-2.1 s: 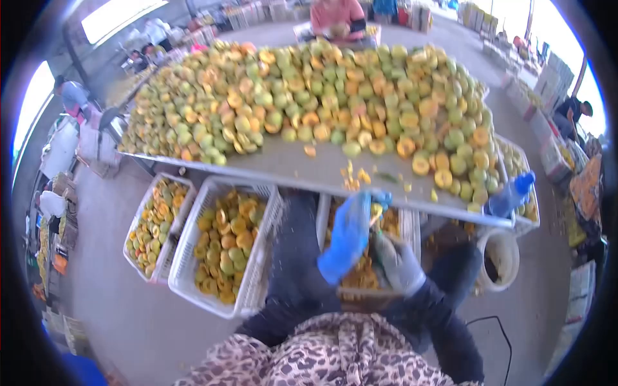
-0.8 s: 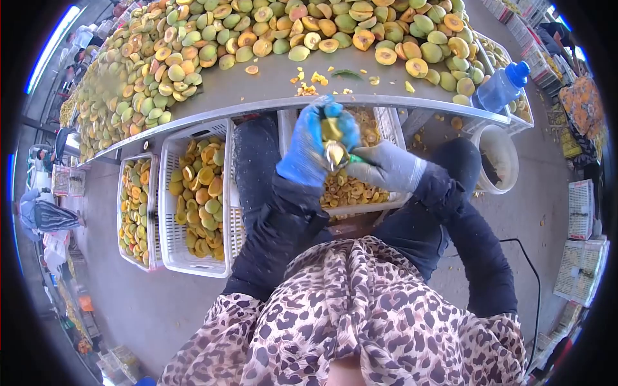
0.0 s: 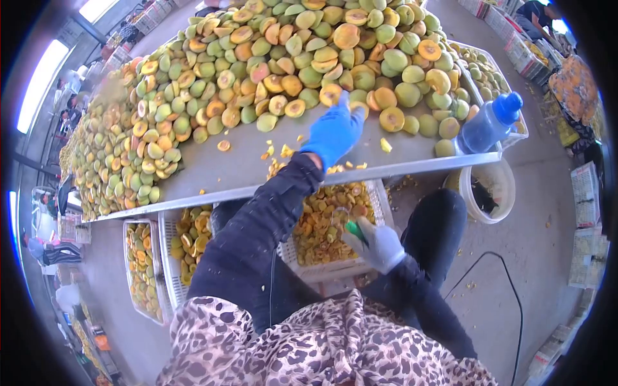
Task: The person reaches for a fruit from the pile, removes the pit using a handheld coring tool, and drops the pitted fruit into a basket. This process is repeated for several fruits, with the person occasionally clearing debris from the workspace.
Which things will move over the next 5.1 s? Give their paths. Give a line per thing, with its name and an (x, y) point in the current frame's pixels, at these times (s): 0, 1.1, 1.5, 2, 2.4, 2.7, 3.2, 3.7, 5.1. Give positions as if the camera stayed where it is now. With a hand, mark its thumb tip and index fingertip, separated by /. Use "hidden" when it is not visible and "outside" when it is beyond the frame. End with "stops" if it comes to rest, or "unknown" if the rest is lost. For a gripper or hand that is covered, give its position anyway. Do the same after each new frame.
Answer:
green-handled coring tool: (353, 229) (292, 250) (286, 273) (286, 274) (302, 287) (334, 237) (294, 244) (390, 124) (286, 288)
peach half: (358, 110) (253, 268) (236, 293) (254, 293) (266, 283) (251, 239) (260, 281) hidden hidden
peach half: (391, 119) (391, 119) (391, 119) (391, 119) (391, 119) (391, 119) (391, 119) (387, 121) (278, 244)
left hand: (358, 116)/(343, 96) (221, 229)/(270, 212) (235, 273)/(226, 219) (218, 242)/(266, 244) (246, 236)/(291, 243) (240, 216)/(258, 197) (286, 261)/(283, 242) (187, 238)/(193, 232) (211, 237)/(267, 245)
right hand: (349, 235)/(361, 233) (289, 258)/(295, 256) (284, 280)/(289, 285) (282, 280)/(291, 280) (299, 266)/(304, 300) (329, 242)/(337, 243) (293, 251)/(307, 245) (386, 136)/(398, 131) (278, 281)/(292, 297)

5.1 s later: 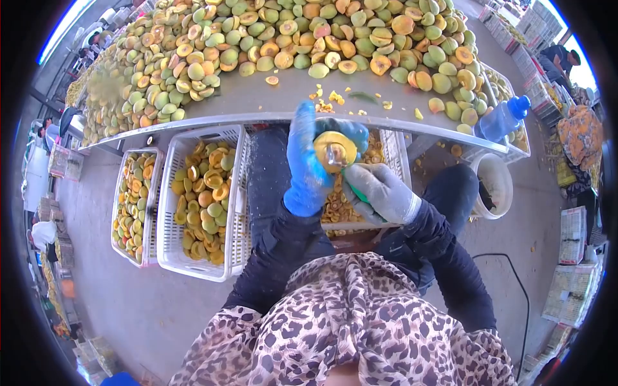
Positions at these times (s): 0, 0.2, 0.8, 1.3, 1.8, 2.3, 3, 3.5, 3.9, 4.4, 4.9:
green-handled coring tool: (351, 179) (358, 185) (362, 192) (353, 148) (430, 76) (371, 89) (353, 165) (352, 176) (360, 191) (372, 156) (371, 159)
peach half: (423, 81) (423, 81) (423, 81) (423, 81) (423, 74) (347, 88) (329, 148) (331, 152) (326, 164) (322, 139) (322, 160)
peach half: (412, 79) (412, 79) (412, 79) (412, 79) (412, 79) (354, 85) (352, 106) stops
left hand: (303, 100)/(352, 123) (319, 104)/(356, 138) (314, 114)/(342, 121) (322, 141)/(327, 135) (270, 118)/(276, 115) (348, 102)/(356, 99) (295, 121)/(325, 116) (319, 123)/(327, 114) (304, 124)/(346, 138) (303, 120)/(319, 113) (326, 153)/(326, 140)
right hand: (349, 166)/(351, 196) (355, 170)/(361, 207) (357, 177)/(369, 210) (355, 154)/(367, 154) (429, 84)/(432, 75) (368, 102)/(360, 93) (348, 170)/(361, 169) (347, 176)/(350, 199) (360, 170)/(360, 208) (370, 157)/(364, 171) (364, 164)/(378, 165)

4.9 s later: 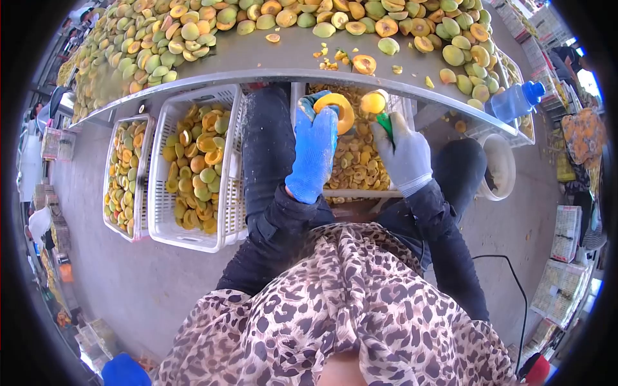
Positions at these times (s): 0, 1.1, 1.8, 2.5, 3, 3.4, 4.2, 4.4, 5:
green-handled coring tool: (383, 121) (353, 44) (356, 132) (382, 149) (370, 101) (417, 69) (373, 59) (368, 100) (349, 134)
peach half: (364, 64) (340, 47) (338, 113) (365, 110) (345, 99) hidden hidden hidden hidden
green peach half: (388, 45) (388, 45) (388, 45) (388, 45) (388, 45) (388, 45) (338, 87) (347, 94) (356, 113)
left hand: (334, 111)/(333, 97) (308, 60)/(322, 55) (333, 84)/(345, 76) (350, 80)/(370, 88) (343, 98)/(340, 83) (212, 106)/(205, 108) (327, 62)/(343, 57) (334, 66)/(350, 57) (323, 65)/(360, 86)
right hand: (375, 126)/(389, 129) (345, 60)/(358, 46) (352, 136)/(358, 138) (378, 134)/(387, 172) (368, 104)/(384, 108) (408, 73)/(420, 70) (364, 62)/(370, 53) (360, 108)/(371, 109) (353, 130)/(358, 162)

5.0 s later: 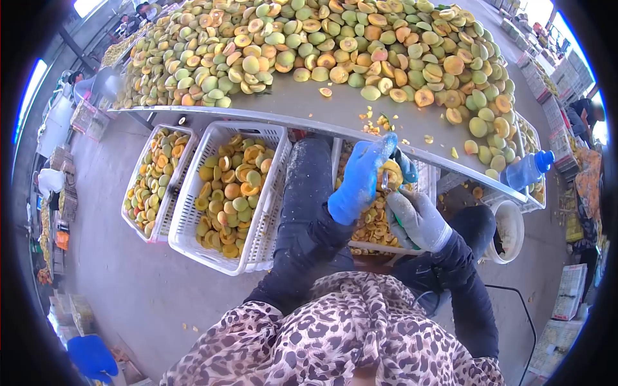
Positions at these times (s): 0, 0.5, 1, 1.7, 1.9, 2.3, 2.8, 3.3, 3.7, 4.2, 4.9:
green-handled coring tool: (389, 196) (410, 230) (425, 176) (486, 148) (503, 124) (480, 122) (428, 164) (409, 190) (401, 196) (408, 222) (419, 180)
green peach half: (389, 176) (389, 188) (366, 163) hidden hidden hidden hidden hidden hidden hidden hidden
peach half: hidden hidden hidden hidden hidden (467, 122) (404, 150) (401, 170) (404, 180) (404, 186) (370, 158)
left hand: (382, 140)/(405, 160) (412, 170)/(412, 194) (361, 144)/(375, 148) (270, 144)/(267, 146) (338, 134)/(342, 132) (379, 125)/(389, 127) (384, 137)/(397, 133) (378, 144)/(403, 144) (402, 157)/(417, 160) (405, 150)/(409, 175) (365, 140)/(363, 132)
right hand: (394, 194)/(392, 219) (401, 206)/(404, 235) (414, 174)/(421, 178) (480, 150)/(486, 147) (500, 127)/(505, 120) (471, 122)/(470, 121) (424, 167)/(429, 168) (403, 192)/(408, 195) (399, 200)/(401, 205) (405, 195)/(402, 224) (413, 180)/(423, 184)

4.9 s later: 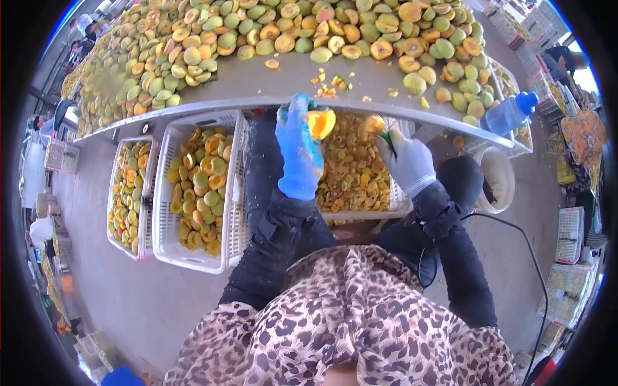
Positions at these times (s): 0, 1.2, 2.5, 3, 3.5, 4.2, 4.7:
green-handled coring tool: (385, 138) (416, 65) (366, 186) (376, 173) (361, 146) (381, 138) (390, 168)
peach half: (427, 75) (408, 70) (358, 144) (357, 133) (335, 124) (293, 153) hidden
left hand: (310, 105)/(307, 97) (322, 87)/(331, 79) (333, 101)/(371, 112) (333, 107)/(357, 111) (316, 103)/(330, 101) (272, 130)/(274, 134) (418, 92)/(415, 70)
right hand: (378, 139)/(391, 142) (413, 79)/(411, 67) (364, 160)/(365, 200) (382, 151)/(376, 189) (359, 152)/(370, 159) (376, 139)/(389, 144) (385, 170)/(396, 173)

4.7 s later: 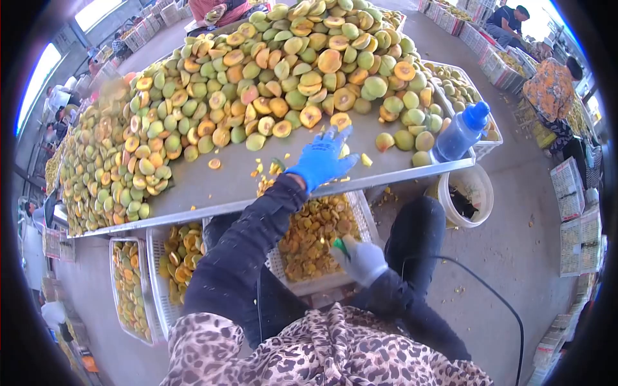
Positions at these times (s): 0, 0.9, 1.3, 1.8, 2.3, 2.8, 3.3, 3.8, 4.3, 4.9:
green-handled coring tool: (339, 245) (329, 241) (314, 265) (327, 288) (311, 289) (322, 229) (335, 214) (338, 233) (338, 211) (315, 234)
peach half: (342, 151) (313, 225) (313, 243) (315, 248) (294, 242) (272, 232) (254, 271) hidden hidden hidden
peach half: (310, 116) (310, 116) (310, 116) (310, 116) (310, 116) (310, 116) (310, 116) (310, 116) (316, 128) (304, 209)
left hand: (350, 159)/(343, 134) (279, 205)/(314, 201) (289, 223)/(322, 232) (291, 229)/(320, 238) (267, 227)/(297, 231) (243, 234)/(267, 216) (235, 264)/(238, 258) (280, 135)/(276, 117) (320, 125)/(317, 117) (285, 201)/(296, 186)
right hand: (334, 249)/(347, 247) (322, 247)/(331, 246) (315, 269)/(320, 278) (317, 268)/(328, 296) (313, 268)/(318, 303) (315, 237)/(327, 232) (330, 220)/(342, 215) (332, 238)/(344, 238) (335, 217)/(344, 215) (310, 241)/(314, 241)

